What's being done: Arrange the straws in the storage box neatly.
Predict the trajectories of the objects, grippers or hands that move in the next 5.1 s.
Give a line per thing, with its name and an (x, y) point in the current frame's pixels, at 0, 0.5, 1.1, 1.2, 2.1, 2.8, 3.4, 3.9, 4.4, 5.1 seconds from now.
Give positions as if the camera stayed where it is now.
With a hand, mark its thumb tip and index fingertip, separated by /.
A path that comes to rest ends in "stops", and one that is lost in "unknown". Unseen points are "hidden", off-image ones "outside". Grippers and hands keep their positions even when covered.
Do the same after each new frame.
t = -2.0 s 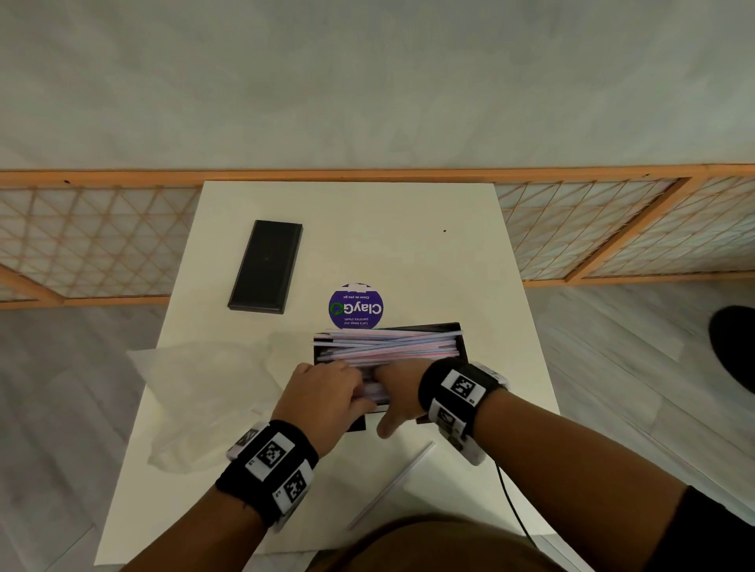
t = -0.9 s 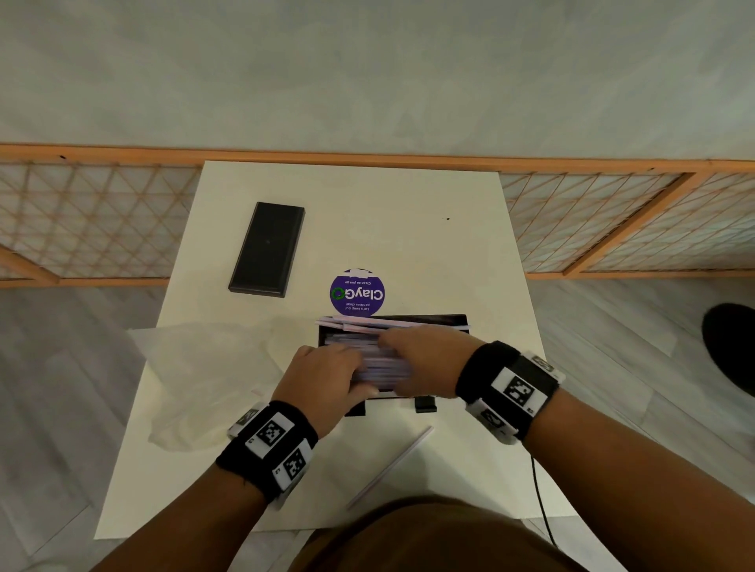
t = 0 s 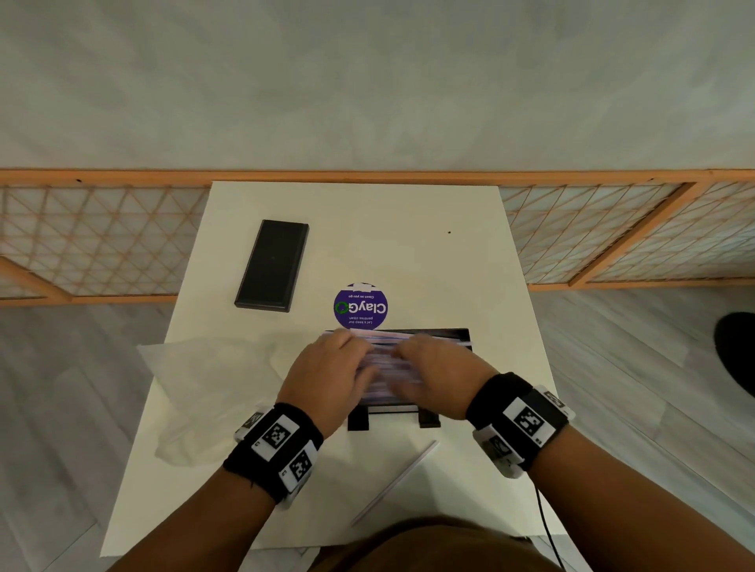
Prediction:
bunch of pink and blue wrapped straws: (385, 367) (391, 369) (390, 370) (389, 370) (400, 382) (396, 380) (398, 380) (385, 363) (392, 367) (398, 364)
single wrapped straw: (395, 482) (395, 482) (395, 482) (395, 482) (395, 482) (395, 482) (395, 482) (395, 482) (395, 482) (382, 493)
left hand: (375, 368)/(369, 354) (376, 367)/(374, 362) (386, 386)/(381, 362) (386, 384)/(381, 358) (403, 399)/(396, 364) (404, 400)/(389, 366) (404, 399)/(391, 367) (404, 398)/(392, 367) (393, 385)/(385, 361) (344, 391)/(347, 393)
right hand: (391, 383)/(397, 365) (403, 367)/(404, 353) (396, 369)/(412, 367) (396, 371)/(411, 368) (389, 381)/(398, 365) (365, 382)/(386, 376) (369, 383)/(384, 371) (399, 379)/(407, 379) (413, 365)/(413, 367) (412, 481)/(394, 460)

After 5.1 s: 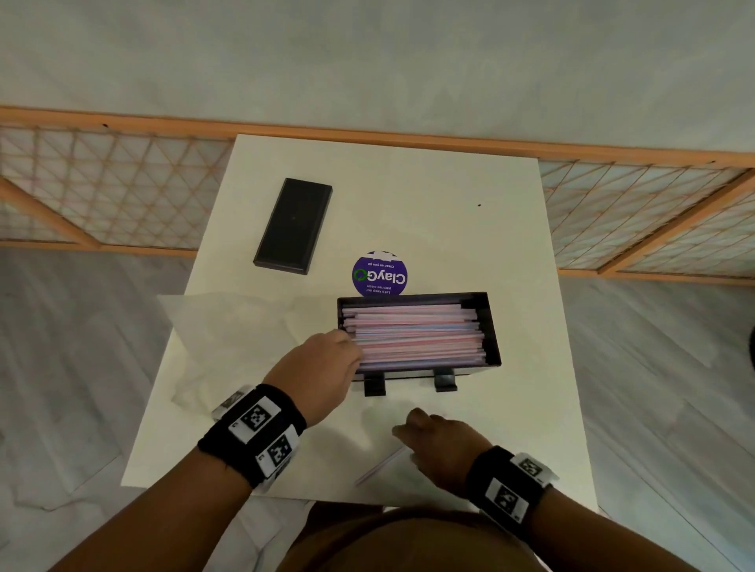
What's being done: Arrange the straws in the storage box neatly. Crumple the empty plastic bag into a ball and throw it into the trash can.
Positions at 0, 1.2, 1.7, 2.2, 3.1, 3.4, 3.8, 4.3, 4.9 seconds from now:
bunch of pink and blue wrapped straws: (414, 336) (413, 336) (402, 338) (399, 340) (398, 335) (403, 330) (404, 326) (374, 341) (374, 341)
black storage box: (416, 339) (414, 336) (395, 341) (392, 341) (391, 337) (397, 335) stops
left hand: (357, 357)/(360, 360) (398, 323)/(389, 321) (388, 324)/(378, 332) (384, 327)/(368, 330) (380, 317)/(359, 316) (381, 320)/(369, 313) (385, 349)/(381, 324) (360, 372)/(374, 368) (271, 375)/(259, 335)
right hand: (418, 451)/(401, 430) (447, 337)/(450, 331) (438, 364)/(425, 352) (417, 342)/(418, 313) (429, 342)/(425, 335) (424, 346)/(432, 361) (415, 368)/(428, 374) (421, 400)/(416, 395) (427, 469)/(425, 452)

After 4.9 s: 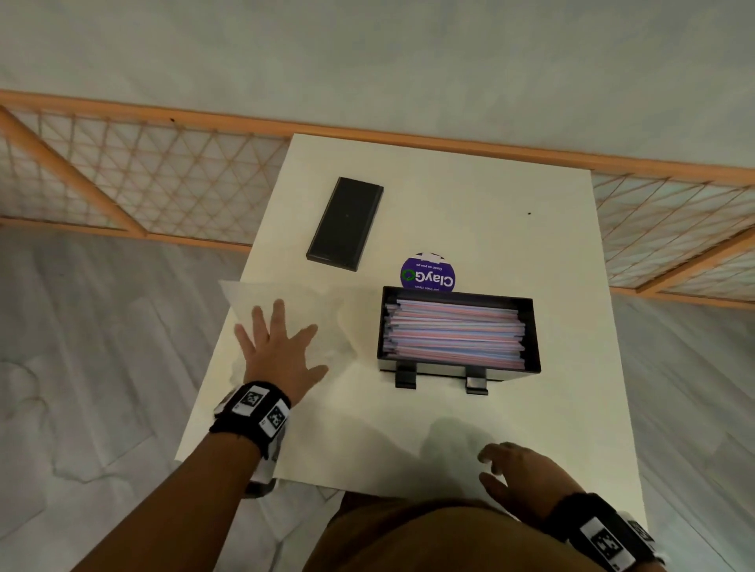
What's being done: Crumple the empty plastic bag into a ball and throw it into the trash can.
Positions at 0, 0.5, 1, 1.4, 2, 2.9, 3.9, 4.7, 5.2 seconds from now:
clear plastic bag: (287, 324) (313, 347) (387, 427) (436, 430) (431, 367) (334, 286) (427, 342) (465, 280) (510, 307)
left hand: (324, 364)/(313, 326) (326, 370)/(336, 350) (372, 429)/(367, 427) (432, 434)/(411, 432) (444, 311)/(427, 314) (365, 260)/(342, 261) (449, 278)/(442, 282) (465, 268)/(455, 258) (516, 328)/(521, 267)
right hand: (477, 471)/(473, 454) (478, 467)/(475, 450) (447, 454)/(443, 430) (462, 440)/(448, 432) (475, 333)/(457, 343) (500, 335)/(507, 323) (437, 339)/(440, 265) (466, 306)/(461, 265) (493, 302)/(484, 296)

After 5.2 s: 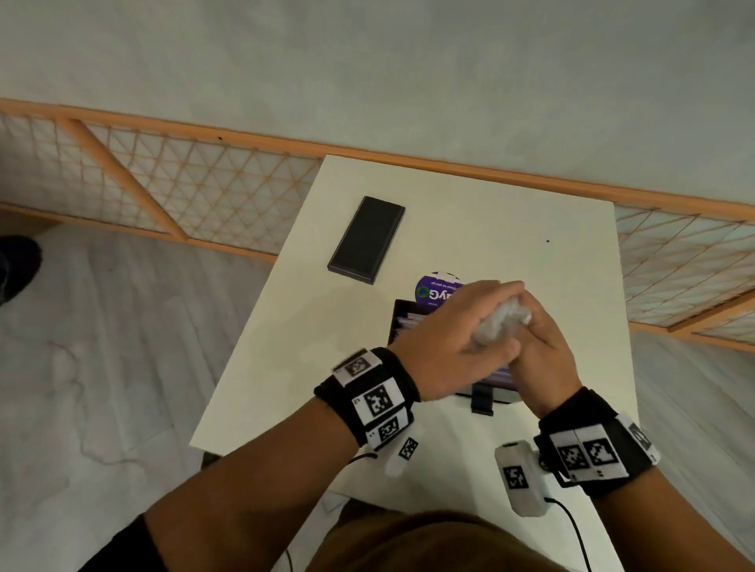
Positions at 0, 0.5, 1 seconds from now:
clear plastic bag: (501, 321) (417, 393) (139, 420)
left hand: (510, 343)/(519, 287) (408, 400)/(426, 395) (150, 427)/(158, 430)
right hand: (493, 319)/(484, 312) (443, 415)/(426, 385) (439, 478)/(425, 464)

